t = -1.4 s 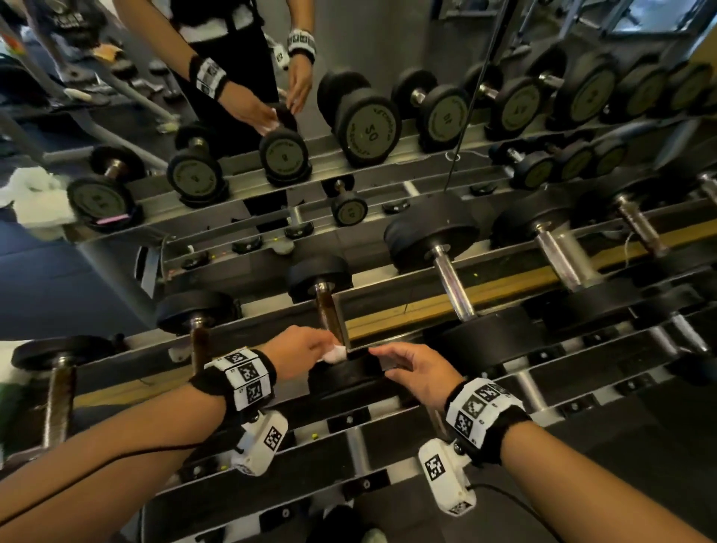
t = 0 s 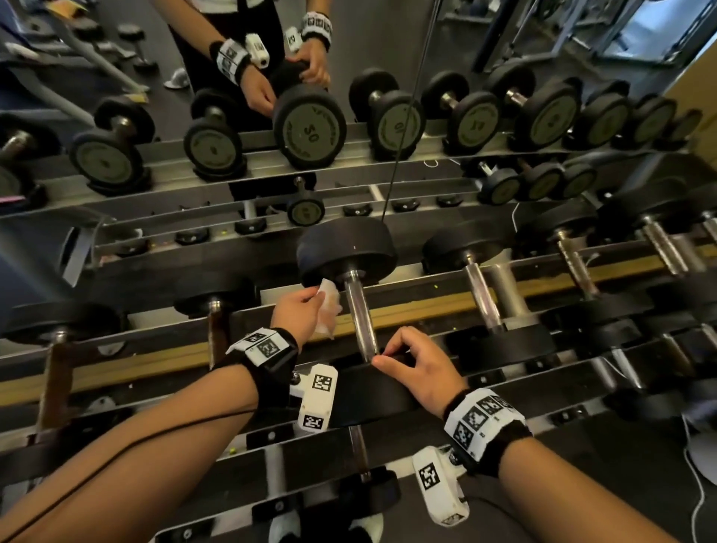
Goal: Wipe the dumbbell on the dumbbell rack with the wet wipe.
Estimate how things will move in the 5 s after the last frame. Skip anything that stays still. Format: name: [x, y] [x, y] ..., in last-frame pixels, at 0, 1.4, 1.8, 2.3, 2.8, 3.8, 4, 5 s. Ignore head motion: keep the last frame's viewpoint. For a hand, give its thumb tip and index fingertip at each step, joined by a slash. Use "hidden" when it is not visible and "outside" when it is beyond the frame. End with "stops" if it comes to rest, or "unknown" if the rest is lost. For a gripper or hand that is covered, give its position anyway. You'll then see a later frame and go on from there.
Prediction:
white wet wipe: [327, 307] [355, 342] [345, 321] [357, 349] [319, 307] [359, 289] [365, 305] [369, 324]
left hand: [321, 293]/[322, 288] [350, 351]/[363, 349] [342, 317]/[355, 308] [352, 360]/[368, 359] [304, 296]/[316, 285] [353, 302]/[369, 290] [353, 321]/[371, 310] [351, 339]/[378, 324]
right hand: [374, 360]/[388, 359] [384, 375]/[389, 359] [382, 376]/[388, 357] [382, 376]/[387, 358] [384, 376]/[390, 358] [382, 373]/[389, 357] [383, 372]/[389, 356] [395, 383]/[402, 341]

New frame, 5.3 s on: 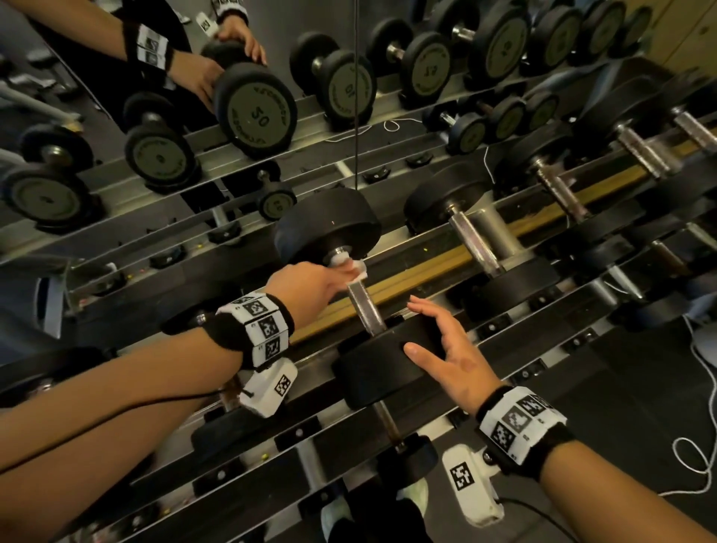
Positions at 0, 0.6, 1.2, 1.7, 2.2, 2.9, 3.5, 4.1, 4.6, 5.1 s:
white wet wipe: [350, 266] [366, 292] [370, 296] [381, 314] [374, 306] [349, 263] [320, 279] [314, 272] [369, 287] [379, 261]
left hand: [331, 291]/[365, 269] [359, 306]/[378, 290] [349, 315]/[385, 298] [370, 321]/[391, 308] [367, 312]/[388, 300] [349, 309]/[374, 268] [315, 268]/[323, 267] [261, 240]/[270, 239] [334, 270]/[320, 251] [342, 244]/[359, 255]
right hand: [407, 350]/[408, 306] [404, 351]/[410, 311] [408, 349]/[411, 309] [407, 349]/[411, 309] [410, 350]/[411, 311] [410, 352]/[409, 312] [401, 349]/[400, 315] [329, 253]/[328, 249] [377, 248]/[376, 201] [391, 241]/[370, 208]

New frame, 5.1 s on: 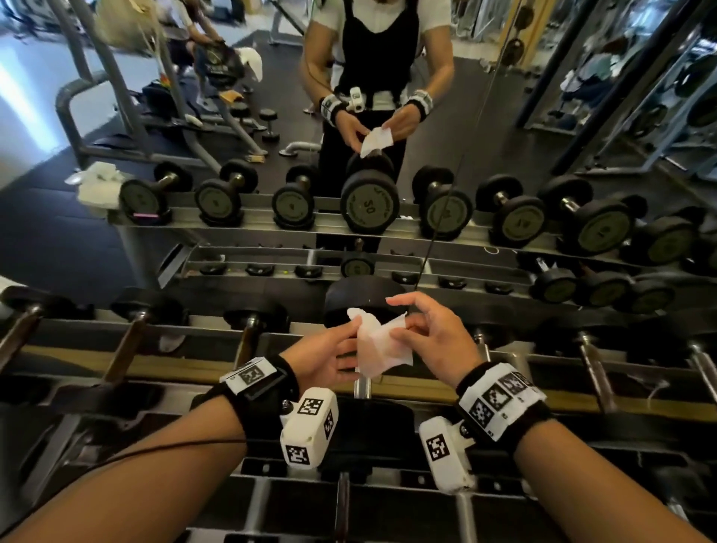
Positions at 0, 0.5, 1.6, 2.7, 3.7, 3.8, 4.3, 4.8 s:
white wet wipe: [379, 343] [376, 355] [379, 356] [378, 350] [385, 385] [385, 366] [381, 387] [387, 382]
left hand: [359, 317]/[372, 333] [368, 343]/[366, 349] [365, 358]/[364, 349] [353, 398]/[352, 382] [355, 399]/[364, 388] [355, 397]/[365, 390] [352, 398]/[360, 394] [352, 397]/[362, 394]
right hand: [393, 332]/[387, 302] [393, 344]/[389, 342] [383, 351]/[380, 346] [375, 358]/[365, 351] [385, 382]/[372, 374] [388, 362]/[376, 355] [386, 379]/[373, 378] [387, 375]/[372, 368]

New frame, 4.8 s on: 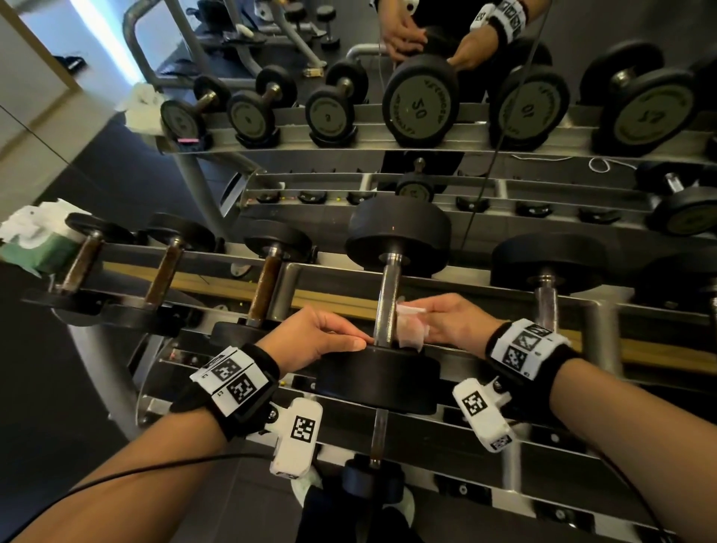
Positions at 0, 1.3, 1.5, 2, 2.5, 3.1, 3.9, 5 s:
white wet wipe: [410, 326] [403, 283] [400, 329] [393, 280] [387, 319] [453, 329] [585, 284] [532, 326]
left hand: [359, 342]/[371, 339] [361, 344]/[369, 343] [362, 344]/[371, 340] [362, 343]/[368, 342] [363, 342]/[368, 343] [390, 337]/[387, 340] [563, 397]/[537, 369] [556, 394]/[531, 369]
right hand: [410, 318]/[394, 308] [399, 283]/[387, 282] [397, 330]/[385, 335] [408, 314]/[377, 287] [410, 337]/[377, 328] [474, 316]/[449, 315] [593, 269]/[574, 281] [571, 342]/[534, 345]

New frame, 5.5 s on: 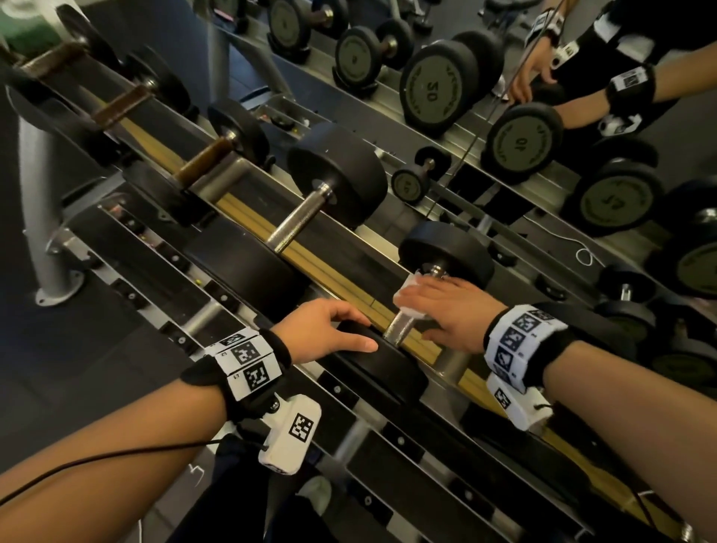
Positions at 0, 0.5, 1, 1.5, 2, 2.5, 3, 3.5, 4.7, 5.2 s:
white wet wipe: [409, 294] [411, 296] [413, 287] [406, 300] [395, 314] [390, 316] [399, 320] [416, 287] [436, 308] [454, 309]
left hand: [373, 345]/[373, 324] [373, 346]/[372, 323] [374, 345]/[372, 324] [375, 346]/[373, 324] [374, 346]/[372, 325] [375, 345]/[374, 326] [376, 346]/[374, 330] [378, 348]/[377, 330] [378, 350]/[388, 337] [376, 349]/[387, 335]
right hand: [425, 335]/[393, 296] [443, 333]/[393, 297] [424, 327]/[395, 293] [403, 333]/[389, 311] [399, 340]/[385, 326] [412, 348]/[378, 323] [422, 362]/[389, 325] [413, 319]/[410, 281] [430, 311]/[424, 294] [458, 306]/[449, 291]

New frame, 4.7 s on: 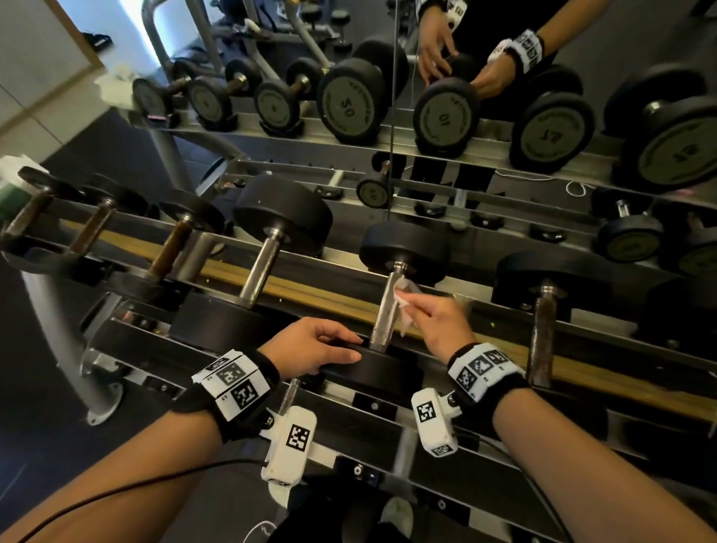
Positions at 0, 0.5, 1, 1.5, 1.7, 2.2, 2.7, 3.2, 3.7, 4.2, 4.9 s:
white wet wipe: [404, 300] [422, 294] [414, 314] [403, 336] [406, 290] [411, 285] [404, 281] [398, 274] [380, 309] [398, 334] [466, 306]
left hand: [357, 359]/[365, 344] [356, 359]/[364, 343] [353, 359]/[363, 343] [353, 359]/[363, 342] [353, 359]/[362, 342] [354, 360]/[363, 342] [355, 359]/[364, 340] [354, 358]/[363, 339] [354, 358]/[363, 340] [357, 359]/[366, 341] [447, 305]/[445, 307]
right hand: [401, 305]/[389, 292] [424, 291]/[412, 280] [417, 319]/[402, 309] [406, 330]/[390, 322] [409, 297]/[396, 285] [419, 293]/[403, 280] [401, 296]/[388, 290] [410, 295]/[385, 277] [407, 331]/[378, 320] [419, 341]/[399, 345] [511, 293]/[490, 289]

